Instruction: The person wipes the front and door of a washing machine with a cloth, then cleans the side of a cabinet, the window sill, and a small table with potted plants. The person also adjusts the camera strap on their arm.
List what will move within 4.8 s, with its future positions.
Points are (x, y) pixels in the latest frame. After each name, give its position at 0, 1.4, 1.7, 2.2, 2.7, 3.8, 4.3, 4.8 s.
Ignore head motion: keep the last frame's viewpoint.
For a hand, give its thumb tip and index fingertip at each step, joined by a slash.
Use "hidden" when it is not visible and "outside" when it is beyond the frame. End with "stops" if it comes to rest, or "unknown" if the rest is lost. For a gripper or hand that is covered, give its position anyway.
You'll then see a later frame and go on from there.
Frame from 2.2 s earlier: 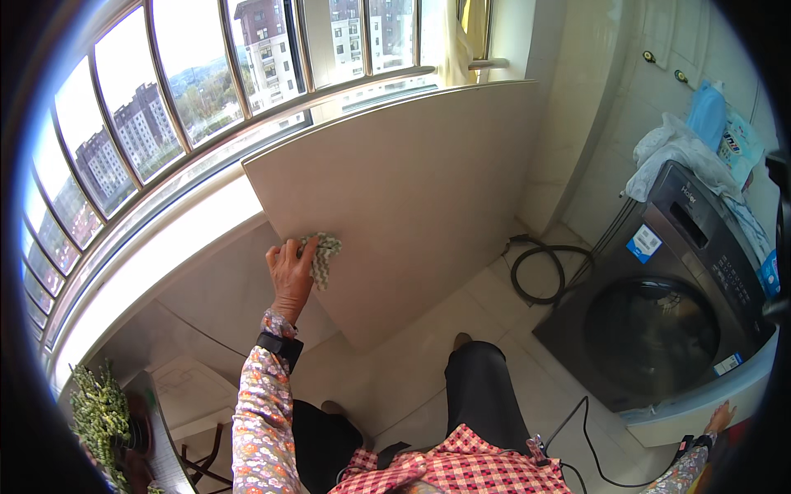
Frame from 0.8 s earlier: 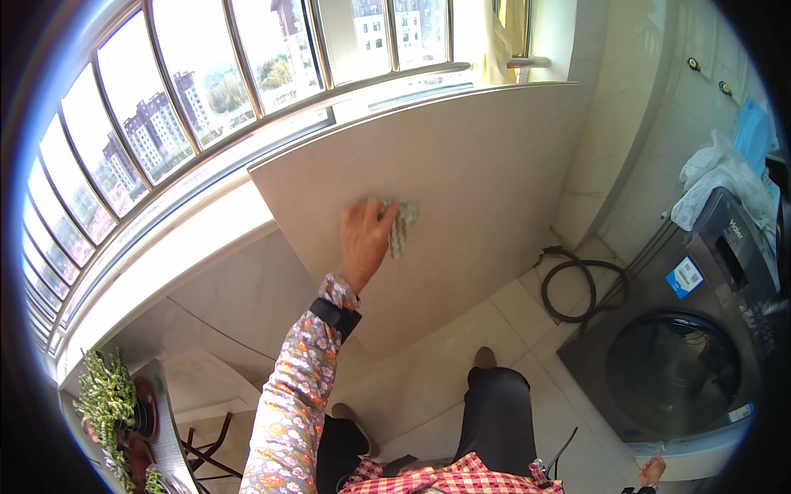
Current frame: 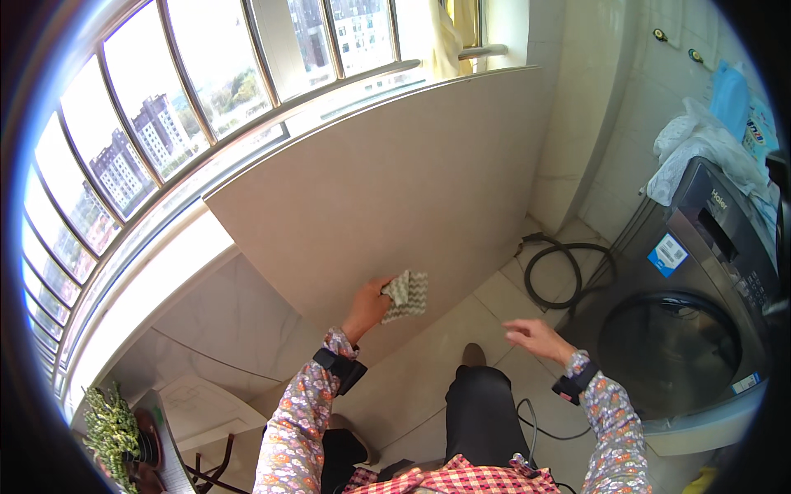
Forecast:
green and white zigzag cloth: (407, 295) (442, 239) (433, 226) (430, 217) (494, 202) (482, 253) (515, 196) (424, 314)
left hand: (392, 294)/(396, 286) (184, 244)/(186, 252) (179, 246)/(180, 256) (174, 252)/(174, 259) (174, 258)/(176, 252) (159, 271)/(163, 263) stops
right hand: (508, 337)/(504, 326) (439, 232)/(448, 228) (432, 225)/(444, 215) (426, 222)/(438, 209) (487, 203)/(496, 198) (481, 244)/(484, 246) (510, 195)/(515, 195) (425, 303)/(420, 306)

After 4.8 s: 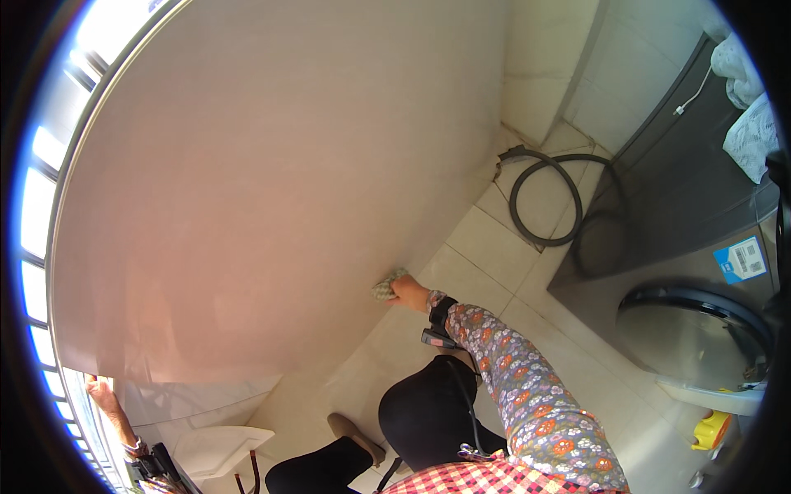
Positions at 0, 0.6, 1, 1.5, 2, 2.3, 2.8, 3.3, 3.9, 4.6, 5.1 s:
green and white zigzag cloth: (389, 285) (422, 252) (335, 344) (219, 414) (175, 472) (118, 448) (114, 339) (109, 411) (105, 325) (108, 338) (116, 434)
left hand: (103, 364)/(102, 350) (102, 377)/(98, 360) (100, 350)/(97, 340) (151, 412)/(140, 398) (173, 474)/(159, 463) (121, 450)/(112, 447) (116, 354)/(107, 329) (110, 410)/(104, 404) (109, 339)/(102, 320) (114, 352)/(105, 334) (120, 436)/(115, 433)
right hand: (388, 271)/(383, 275) (411, 260)/(411, 258) (340, 339)/(333, 343) (213, 411)/(217, 407) outside outside (231, 452)/(232, 452) (238, 439)/(241, 440) (241, 427)/(242, 428) (233, 422)/(235, 422) (234, 424)/(237, 423)

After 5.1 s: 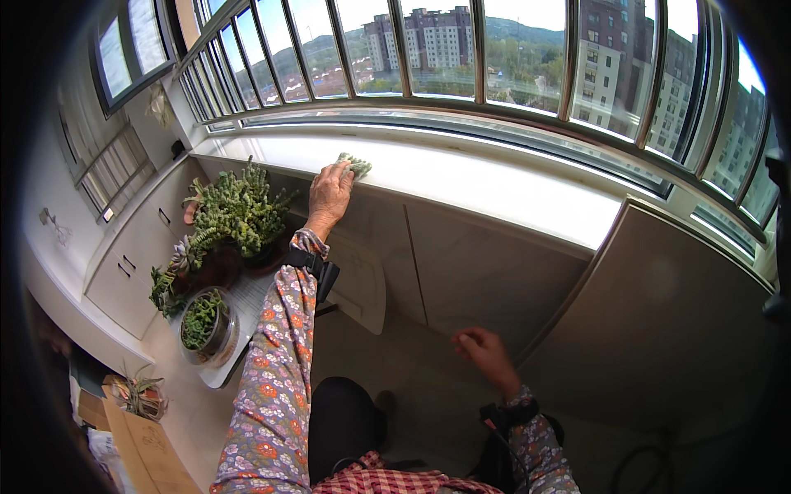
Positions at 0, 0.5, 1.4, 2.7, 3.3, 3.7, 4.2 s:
green and white zigzag cloth: (353, 167) (498, 209) (366, 186) (462, 234) (432, 247) (456, 298) (479, 276)
left hand: (355, 173)/(351, 163) (496, 231)/(505, 201) (389, 197)/(358, 184) (470, 249)/(451, 230) (442, 258)/(423, 243) (458, 291)/(451, 289) (485, 286)/(471, 274)
right hand: (462, 336)/(456, 335) (461, 335)/(455, 334) (466, 333)/(460, 333) (472, 332)/(466, 331) (477, 330)/(470, 330) (482, 330)/(474, 328) (493, 326)/(485, 326)

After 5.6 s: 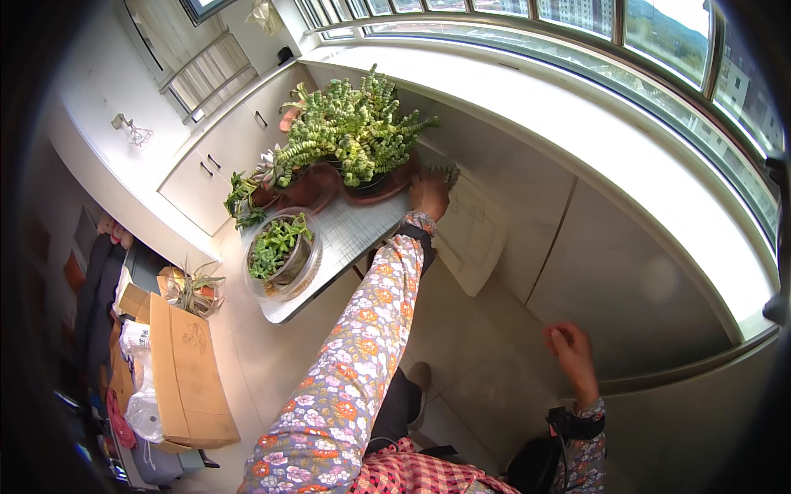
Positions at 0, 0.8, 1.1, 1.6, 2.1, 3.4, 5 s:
green and white zigzag cloth: (441, 177) (344, 272) (328, 298) (307, 311) (304, 313) (290, 263) (278, 246)
small succulent pot with clear plastic tray: (281, 252) (281, 252) (281, 252) (281, 252) (284, 253) (329, 249) (328, 248)
left hand: (441, 189)/(437, 176) (344, 289)/(340, 269) (323, 314)/(323, 294) (304, 323)/(299, 307) (300, 326)/(300, 309) (296, 275)/(296, 255) (280, 260)/(276, 244)
right hand: (555, 329)/(549, 330) (512, 338)/(511, 339) (476, 354)/(477, 354) (333, 307)/(346, 305) (323, 261)/(335, 261) (395, 231)/(399, 224) (389, 230)/(396, 226)

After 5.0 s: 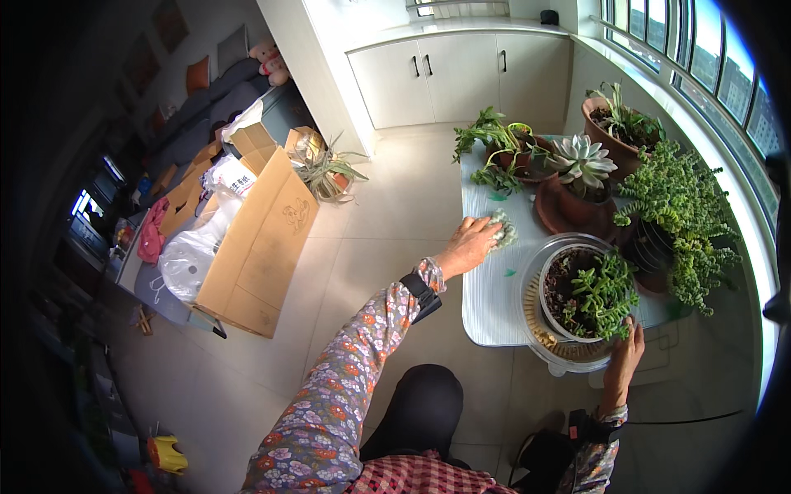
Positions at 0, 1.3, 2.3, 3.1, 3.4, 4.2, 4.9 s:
green and white zigzag cloth: (499, 230) (489, 281) (488, 278) (483, 267) (491, 232) (475, 275) (481, 221)
small succulent pot with clear plastic tray: (577, 299) (566, 287) (566, 287) (561, 286) (561, 286) (560, 285) (553, 282)
left hand: (492, 245)/(498, 226) (487, 292)/(497, 273) (484, 290)/(496, 270) (484, 282)/(496, 262) (485, 245)/(493, 227) (474, 288)/(484, 269) (476, 235)/(479, 216)
right hand: (629, 323)/(626, 315) (603, 329)/(607, 316) (606, 323)/(604, 316) (601, 325)/(604, 316) (601, 325)/(605, 316) (596, 326)/(602, 317) (581, 321)/(589, 317)

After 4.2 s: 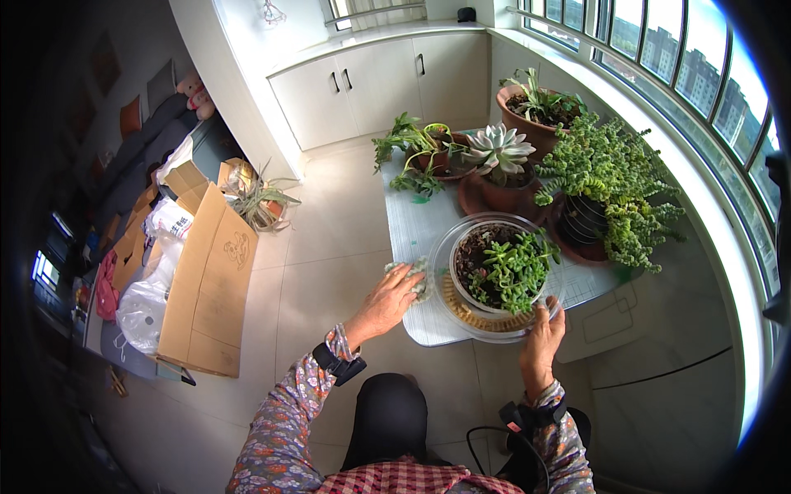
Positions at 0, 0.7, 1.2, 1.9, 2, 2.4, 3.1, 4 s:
green and white zigzag cloth: (412, 279) (409, 226) (400, 262) (401, 320) (399, 312) (372, 268) (516, 306) (525, 271)
small succulent pot with clear plastic tray: (497, 273) (488, 271) (481, 268) (473, 264) (468, 262) (448, 252) stops
left hand: (413, 292)/(420, 272) (407, 240)/(407, 221) (402, 276)/(404, 256) (388, 303)/(403, 303) (389, 292)/(403, 297) (362, 253)/(373, 260) (506, 319)/(513, 297) (526, 281)/(526, 263)
right hand: (543, 305)/(549, 295) (526, 304)/(535, 298) (510, 306)/(522, 299) (493, 314)/(503, 301) (484, 318)/(494, 302) (455, 330)/(455, 308) (608, 301)/(596, 289) (637, 305)/(626, 296)

